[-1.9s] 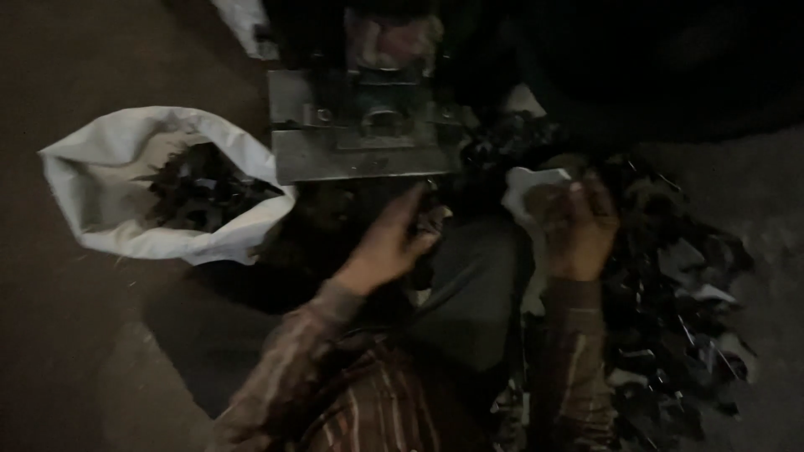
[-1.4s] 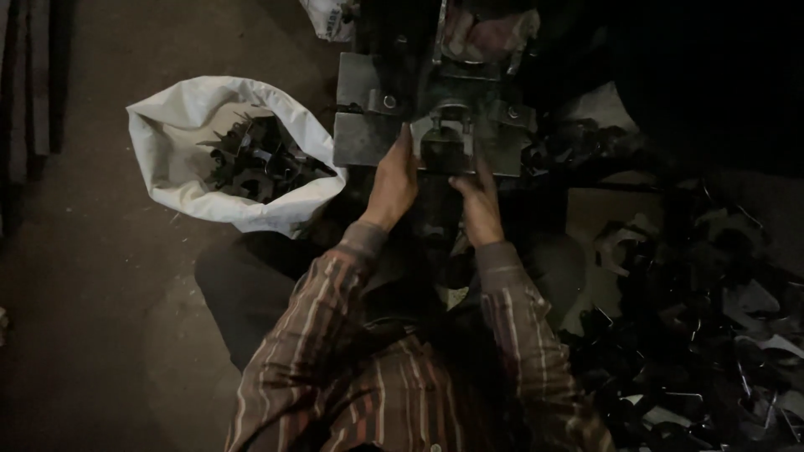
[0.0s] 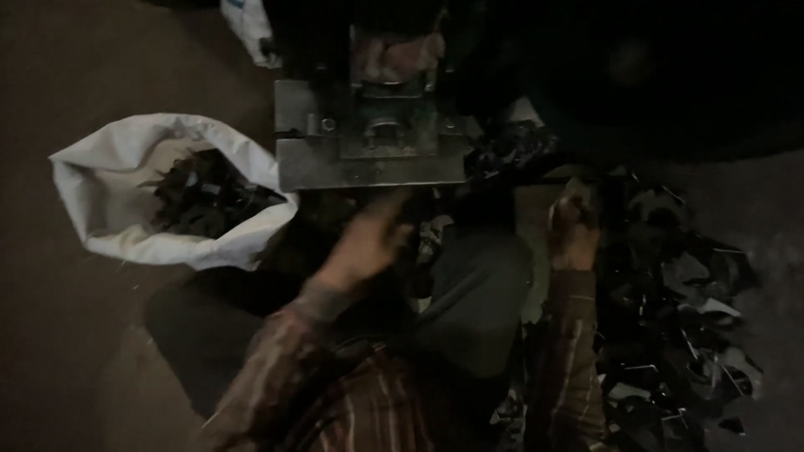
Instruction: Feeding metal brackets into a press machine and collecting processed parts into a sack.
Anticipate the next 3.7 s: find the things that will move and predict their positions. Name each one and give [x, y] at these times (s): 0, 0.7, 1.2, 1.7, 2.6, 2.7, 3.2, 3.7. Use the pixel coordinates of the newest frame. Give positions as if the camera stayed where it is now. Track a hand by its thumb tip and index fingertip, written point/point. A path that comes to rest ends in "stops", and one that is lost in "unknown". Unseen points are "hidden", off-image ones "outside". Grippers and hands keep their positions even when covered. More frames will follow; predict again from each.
notched metal bracket: [577, 201] [388, 142] [382, 141] [200, 188] hidden hidden hidden hidden
notched metal bracket: hidden hidden hidden hidden [379, 139] [379, 128] [364, 140] [213, 177]
left hand: [406, 229]/[405, 191] [364, 167]/[353, 134] [365, 152]/[342, 121] [203, 188]/[182, 166] [357, 162]/[344, 131] [355, 154]/[341, 120] [334, 148]/[328, 132] [216, 176]/[201, 158]
right hand: [549, 192]/[546, 192] [401, 170]/[421, 144] [393, 162]/[411, 137] [554, 206]/[556, 217] [417, 157]/[415, 148] [414, 157]/[410, 152] [393, 159]/[390, 161] [619, 233]/[626, 226]

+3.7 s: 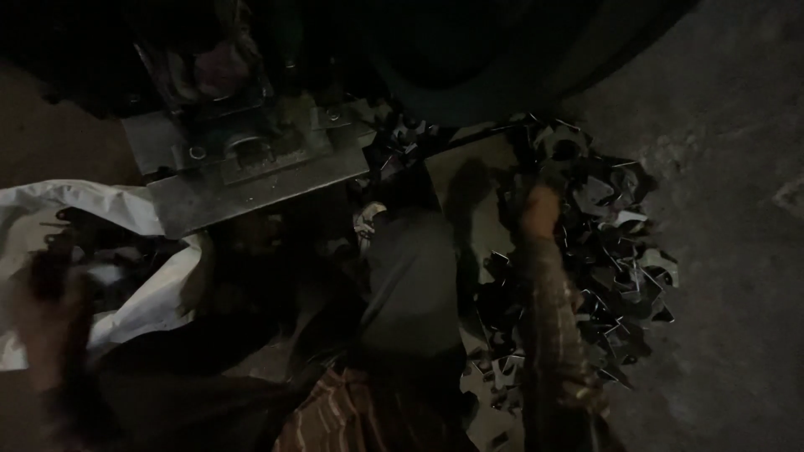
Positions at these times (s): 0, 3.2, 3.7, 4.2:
right hand: [523, 189]/[527, 180] [520, 201]/[527, 194] [543, 161]/[556, 151] [543, 213]/[542, 215]

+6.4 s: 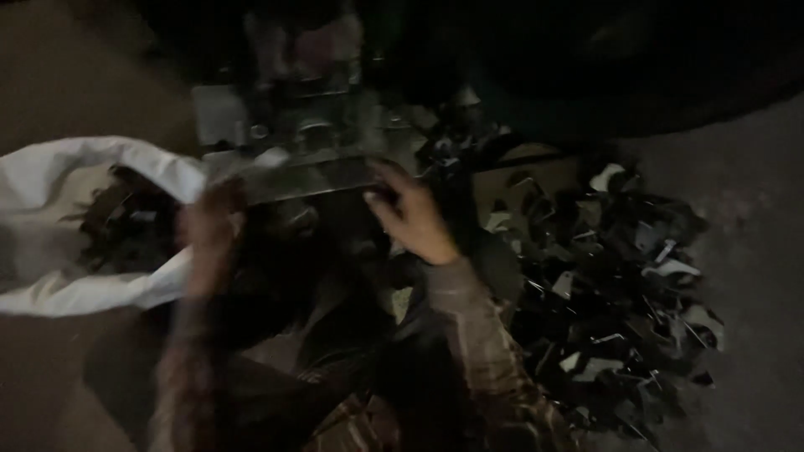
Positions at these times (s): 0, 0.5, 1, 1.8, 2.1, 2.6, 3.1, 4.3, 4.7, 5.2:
notched metal bracket: hidden hidden hidden hidden [569, 188] [356, 222] [322, 154] hidden hidden hidden
notched metal bracket: hidden hidden hidden hidden hidden hidden hidden [516, 235] [505, 219] [515, 202]
left hand: [220, 196]/[222, 181] [190, 226]/[171, 196] [286, 269]/[276, 248] [299, 289]/[291, 269] [309, 277]/[300, 255] [331, 233]/[327, 195] [292, 180]/[276, 150] [115, 236]/[78, 217] [255, 249]/[244, 226] [320, 253]/[307, 212]
right hand: [376, 188]/[383, 153] [517, 212]/[530, 202] [541, 247]/[552, 242] [514, 236]/[506, 228] [575, 210]/[579, 197] [353, 210]/[348, 202] [348, 184]/[364, 159] [526, 216]/[537, 212] [500, 240]/[496, 230] [536, 198]/[526, 195]

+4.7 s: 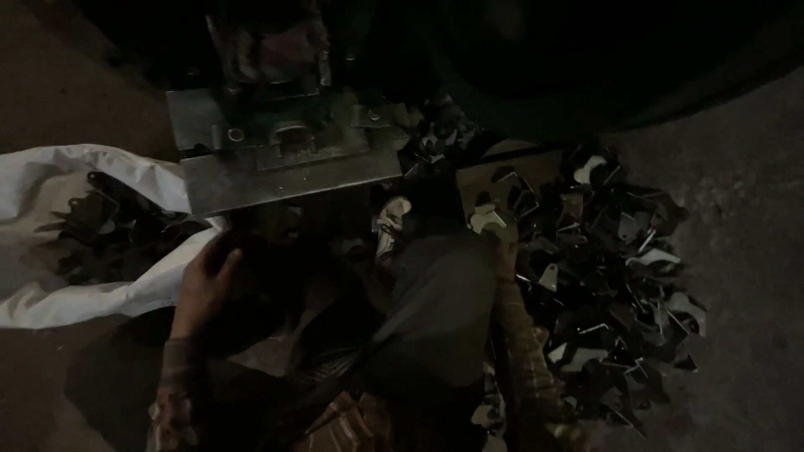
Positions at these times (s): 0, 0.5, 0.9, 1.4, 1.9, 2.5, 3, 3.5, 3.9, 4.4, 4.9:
notched metal bracket: [491, 222] [492, 203] [316, 161] [326, 145] [110, 202] hidden hidden hidden hidden hidden hidden
notched metal bracket: hidden hidden hidden hidden hidden [502, 223] [468, 172] [310, 162] [310, 155] [264, 180] [103, 212]
left hand: [236, 253]/[226, 230] [298, 255]/[286, 214] [292, 185]/[271, 158] [296, 167]/[271, 136] [109, 226]/[73, 203] [258, 253]/[251, 230] [329, 249]/[312, 204] [287, 190]/[272, 165] [289, 176]/[269, 150] [245, 191]/[232, 172] [139, 243]/[122, 221]
right hand: [487, 242]/[483, 233] [513, 198]/[503, 195] [359, 166]/[361, 154] [359, 175]/[359, 164] [479, 194]/[482, 176] [510, 247]/[511, 246] [474, 195]/[468, 188] [351, 179]/[353, 160] [334, 176]/[345, 143] [310, 199]/[318, 169] [516, 203]/[524, 208]

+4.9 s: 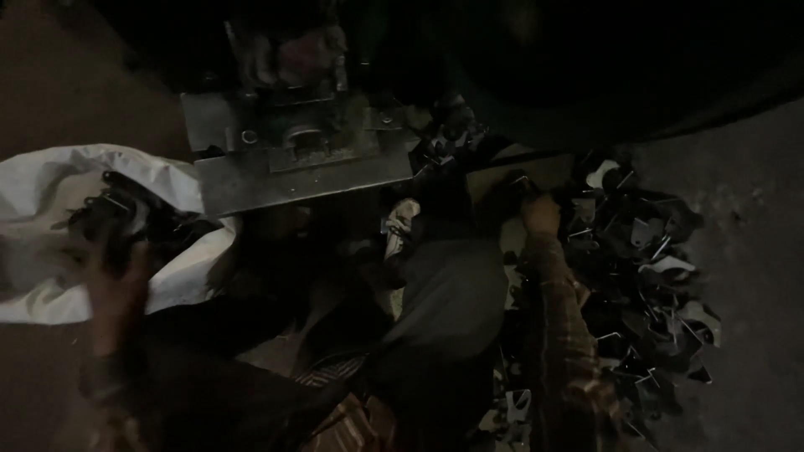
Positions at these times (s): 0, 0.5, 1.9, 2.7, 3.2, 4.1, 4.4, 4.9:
notched metal bracket: [520, 191] [488, 200] [312, 138] [90, 223] hidden hidden hidden hidden
notched metal bracket: hidden hidden hidden [512, 210] [399, 148] [285, 156] [121, 192] hidden
left hand: [148, 246]/[130, 224] [242, 260]/[235, 238] [294, 162]/[262, 126] [112, 217]/[72, 195] [358, 194]/[341, 165] [270, 162]/[265, 150] [107, 210]/[86, 190] [271, 242]/[269, 222]
right hand: [524, 199]/[532, 203] [494, 221]/[507, 215] [341, 172]/[353, 141] [519, 206]/[541, 205] [441, 167]/[450, 173] [342, 183]/[351, 153] [508, 220]/[511, 200] [505, 225]/[513, 229]

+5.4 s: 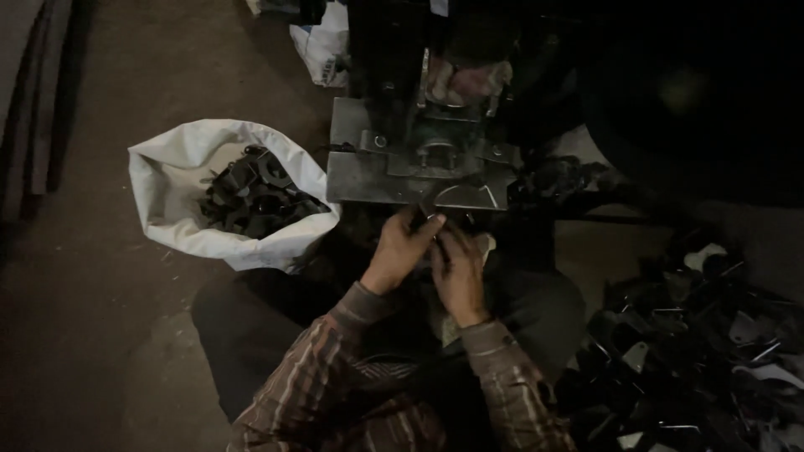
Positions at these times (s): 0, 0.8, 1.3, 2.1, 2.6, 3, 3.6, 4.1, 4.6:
notched metal bracket: [461, 201] [442, 170] [270, 172] hidden hidden hidden hidden hidden hidden
notched metal bracket: hidden hidden hidden hidden hidden [651, 269] [467, 181] [442, 161] [431, 160]
left hand: [440, 218]/[438, 210] [422, 177]/[405, 141] [266, 186]/[254, 174] [359, 226]/[355, 209] [358, 243]/[354, 223] [367, 255]/[361, 232] [452, 210]/[440, 184] [422, 178]/[406, 141] [407, 173]/[397, 140]
right hand: [440, 239]/[447, 229] [448, 204]/[469, 181] [623, 279]/[630, 276] [582, 296]/[593, 298] [626, 295]/[635, 285] [623, 275]/[636, 263] [491, 197]/[499, 209] [458, 178]/[466, 182] [464, 192]/[471, 194]

